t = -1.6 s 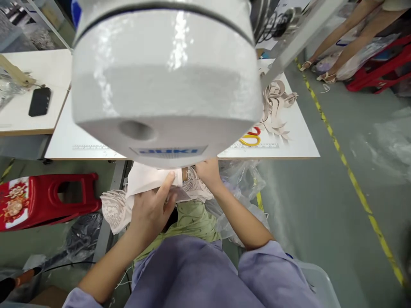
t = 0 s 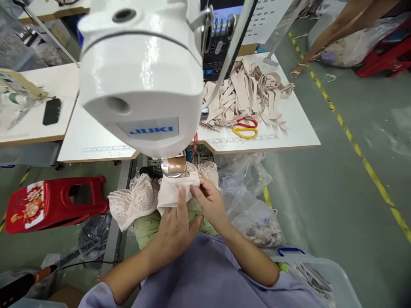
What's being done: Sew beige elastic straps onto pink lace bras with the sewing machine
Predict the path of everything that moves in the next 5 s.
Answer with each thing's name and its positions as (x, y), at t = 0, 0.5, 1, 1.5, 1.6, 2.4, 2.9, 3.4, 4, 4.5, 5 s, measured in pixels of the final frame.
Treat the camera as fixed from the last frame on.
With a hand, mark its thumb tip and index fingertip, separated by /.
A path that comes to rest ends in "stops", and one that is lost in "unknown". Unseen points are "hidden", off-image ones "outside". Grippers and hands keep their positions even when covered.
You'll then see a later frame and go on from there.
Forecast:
pink lace bra: (179, 188) (196, 199) (190, 199) (196, 202) (196, 204) (203, 183) (188, 184) (191, 180) stops
pink lace bra: (133, 202) (133, 202) (133, 202) (133, 202) (133, 202) (133, 202) (116, 213) (96, 247) (207, 247) (178, 232) (172, 287)
beige elastic strap: hidden hidden hidden hidden hidden hidden hidden hidden (225, 125) (231, 152) (210, 192)
left hand: (199, 214)/(184, 191) (184, 212)/(188, 198) (184, 214)/(183, 220) (194, 227)/(183, 203) (202, 238)/(182, 199) (174, 193)/(178, 183) (141, 203)/(141, 200) (148, 226)/(146, 238) (194, 196)/(191, 202) (166, 196)/(170, 188) (203, 223)/(201, 237)
right hand: (193, 186)/(189, 185) (205, 196)/(203, 203) (203, 213)/(199, 216) (198, 202)/(197, 207) (198, 201)/(191, 205) (239, 175)/(245, 178) (193, 193)/(197, 183) (156, 241)/(160, 229) (219, 129)/(221, 131) (226, 146)/(217, 146) (214, 173)/(218, 172)

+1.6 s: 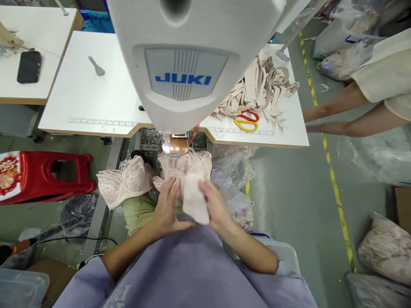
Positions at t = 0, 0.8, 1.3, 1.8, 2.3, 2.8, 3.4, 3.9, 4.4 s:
pink lace bra: (191, 187) (197, 169) (180, 169) (184, 165) (184, 165) (184, 165) (184, 165) (184, 165) hidden
pink lace bra: (124, 181) (124, 181) (106, 189) (86, 219) (219, 218) (189, 202) hidden (168, 206) (170, 148)
beige elastic strap: hidden hidden hidden hidden (231, 109) (236, 136) (211, 173) (198, 178) (188, 146)
left hand: (194, 217)/(179, 179) (167, 176)/(172, 166) (132, 183)/(132, 180) (140, 205)/(137, 216) (191, 178)/(186, 184) (162, 175)/(166, 169) (201, 202)/(195, 215) (198, 181)/(197, 196) (168, 154)/(173, 145)
right hand: (196, 181)/(187, 186) (233, 163)/(237, 167) (185, 177)/(190, 168) (146, 218)/(151, 208) (224, 113)/(225, 116) (233, 129)/(222, 129) (219, 154)/(221, 154) (196, 169)/(188, 173) (189, 135)/(190, 134)

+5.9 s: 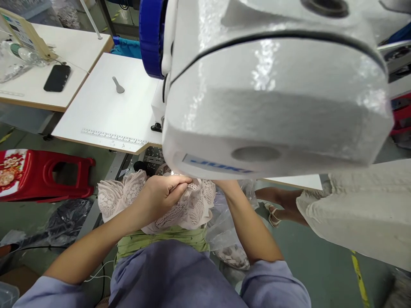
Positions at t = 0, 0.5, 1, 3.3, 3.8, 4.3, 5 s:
pink lace bra: (186, 207) (187, 208) (193, 205) (198, 201) (195, 196) (191, 197) (197, 194)
left hand: (184, 186)/(193, 182) (185, 186)/(194, 182) (179, 186)/(185, 180) (192, 199)/(195, 179) (172, 183)/(168, 172) (172, 172)/(168, 175) (177, 174)/(166, 167)

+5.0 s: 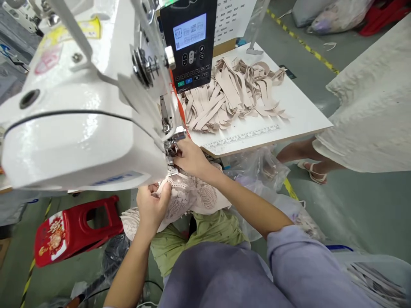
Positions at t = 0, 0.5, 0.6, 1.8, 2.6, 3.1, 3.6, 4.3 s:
pink lace bra: (189, 195) (210, 247) (216, 251) (224, 216) (227, 213) (227, 213) (224, 216) (200, 208)
beige elastic strap: hidden (194, 196) (198, 199) (217, 168) (220, 181) (219, 181) (234, 168) (235, 177)
left hand: (165, 184)/(155, 183) (207, 231)/(216, 219) (212, 236)/(222, 220) (225, 183)/(225, 193) (223, 187)/(216, 200) (223, 187)/(226, 194) (206, 218)/(197, 225) (169, 204)/(174, 200)
right hand: (171, 156)/(170, 155) (189, 179)/(195, 180) (192, 182)/(198, 183) (224, 164)/(222, 166) (226, 184)/(228, 182) (225, 176)/(224, 182) (253, 166)/(254, 170) (238, 181)/(239, 184)

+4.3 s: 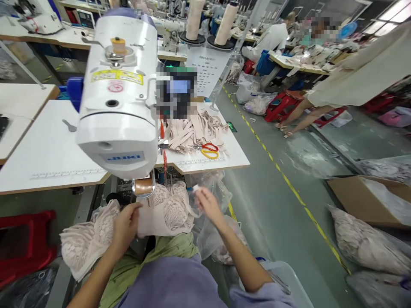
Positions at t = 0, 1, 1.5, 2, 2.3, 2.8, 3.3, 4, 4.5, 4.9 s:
pink lace bra: (165, 216) (163, 229) (119, 245) (146, 245) (153, 235) (152, 230) (155, 226) (154, 225) (153, 214) (152, 212)
beige elastic strap: (196, 189) hidden hidden hidden (155, 234) (154, 224) (157, 219) (157, 220) (151, 189) (152, 187)
left hand: (137, 210)/(142, 208) (160, 240)/(165, 235) unknown

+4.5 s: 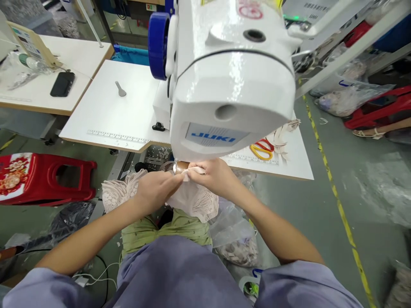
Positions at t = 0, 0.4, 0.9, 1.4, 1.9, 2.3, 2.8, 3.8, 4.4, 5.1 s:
pink lace bra: (193, 198) (191, 195) (187, 194) (197, 191) (199, 189) (199, 189) (194, 188) (136, 217) (167, 200) (187, 208)
beige elastic strap: (195, 171) (195, 169) (193, 171) hidden hidden hidden hidden (139, 184) (168, 189) (179, 176)
left hand: (177, 181)/(183, 177) (170, 179)/(183, 173) (167, 177)/(183, 173) (178, 180)/(187, 170) (175, 178)/(180, 183) (174, 179)/(181, 178) (170, 177)/(178, 173) (131, 195)/(140, 200) (163, 191)/(166, 197) (172, 188)/(168, 197)
right hand: (192, 174)/(195, 182) (191, 171)/(193, 179) (194, 176)/(193, 165) (198, 167)/(195, 166) (193, 162)/(192, 159) (195, 163)/(191, 160) (192, 164)/(192, 152) (141, 195)/(138, 182) (169, 203)/(169, 199) (203, 181)/(196, 177)

